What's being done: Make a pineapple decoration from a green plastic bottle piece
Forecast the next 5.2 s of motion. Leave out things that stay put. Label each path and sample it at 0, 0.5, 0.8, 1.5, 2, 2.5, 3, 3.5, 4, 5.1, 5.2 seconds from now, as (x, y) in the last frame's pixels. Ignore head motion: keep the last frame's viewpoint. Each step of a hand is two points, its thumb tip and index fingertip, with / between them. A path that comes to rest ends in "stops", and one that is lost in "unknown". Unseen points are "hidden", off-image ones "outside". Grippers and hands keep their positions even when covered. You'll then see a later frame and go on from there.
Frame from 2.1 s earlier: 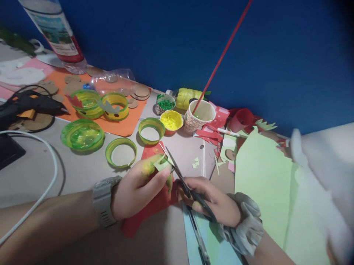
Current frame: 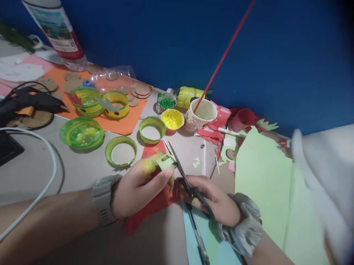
left hand: (173, 167)/(170, 186) (171, 166)/(171, 186) (170, 165)/(170, 186) (169, 166)/(170, 187) (168, 164)/(170, 186) (168, 161)/(168, 178) (168, 163)/(170, 186) (168, 166)/(170, 187) (169, 161)/(171, 182) (168, 159)/(169, 179) (168, 158)/(168, 181)

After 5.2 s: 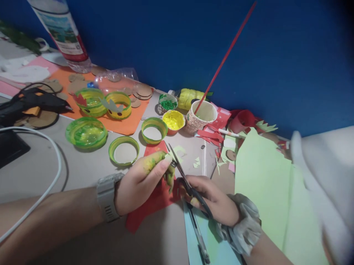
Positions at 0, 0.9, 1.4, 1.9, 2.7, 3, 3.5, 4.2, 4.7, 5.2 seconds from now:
left hand: (170, 157)/(170, 179) (172, 163)/(171, 182) (171, 161)/(173, 178) (171, 160)/(173, 175) (171, 160)/(170, 176) (171, 160)/(170, 174) (171, 160)/(171, 173) (170, 158)/(169, 170) (170, 161)/(171, 174) (170, 159)/(166, 174)

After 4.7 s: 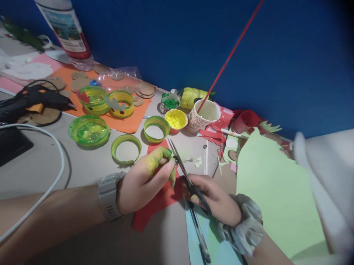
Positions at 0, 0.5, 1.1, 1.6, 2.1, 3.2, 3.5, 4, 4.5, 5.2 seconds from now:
right hand: (188, 197)/(194, 198) (187, 195)/(193, 197) (187, 195)/(190, 198) (186, 195)/(192, 198) (185, 194)/(190, 197) (185, 192)/(194, 196) (182, 193)/(194, 196) (183, 193)/(194, 196) stops

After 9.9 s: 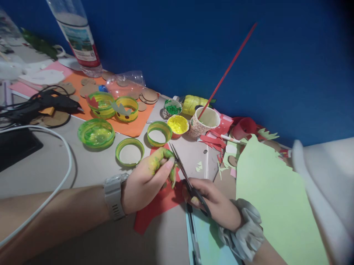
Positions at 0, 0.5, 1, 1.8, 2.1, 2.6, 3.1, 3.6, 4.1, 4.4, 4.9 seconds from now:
black-handled scissors: (188, 181) (187, 181) (186, 180) (186, 181) (191, 177) (197, 174) (213, 168) (212, 168) (211, 168) (208, 166) (207, 172)
small light green paper piece with black marking: (175, 160) (174, 158) (174, 158) (174, 158) (176, 160) (181, 166) (187, 175) stops
left hand: (173, 157)/(172, 173) (172, 155)/(171, 168) (172, 155)/(172, 169) (171, 154)/(172, 169) (172, 157)/(172, 172) (178, 164)/(177, 176) (184, 175)/(186, 184) (183, 179)/(185, 187) (181, 178)/(181, 189) (182, 175)/(182, 187) (187, 178)/(187, 180)
right hand: (188, 198)/(196, 202) (188, 198)/(195, 202) (187, 198)/(195, 202) (185, 196)/(195, 201) (191, 190)/(194, 199) (195, 196)/(189, 190) (187, 180)/(190, 177) (187, 180)/(190, 179) (188, 178)/(190, 178) (196, 174)/(192, 175) (219, 180)/(218, 176)

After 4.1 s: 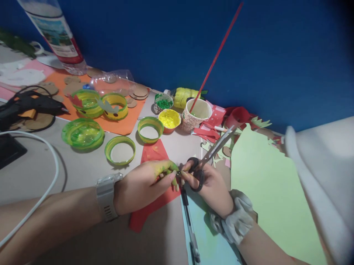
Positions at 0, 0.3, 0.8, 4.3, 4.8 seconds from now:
black-handled scissors: (204, 160) (201, 159) (202, 166) (195, 167) (195, 167)
small light green paper piece with black marking: (179, 172) (178, 171) (177, 171) (177, 164) (178, 164)
left hand: (173, 172)/(174, 184) (174, 170)/(175, 181) (178, 173)/(179, 174) (176, 166)/(176, 173) (175, 167)/(176, 172)
right hand: (181, 172)/(183, 172) (188, 168)/(185, 169) (213, 172)/(212, 167) unknown

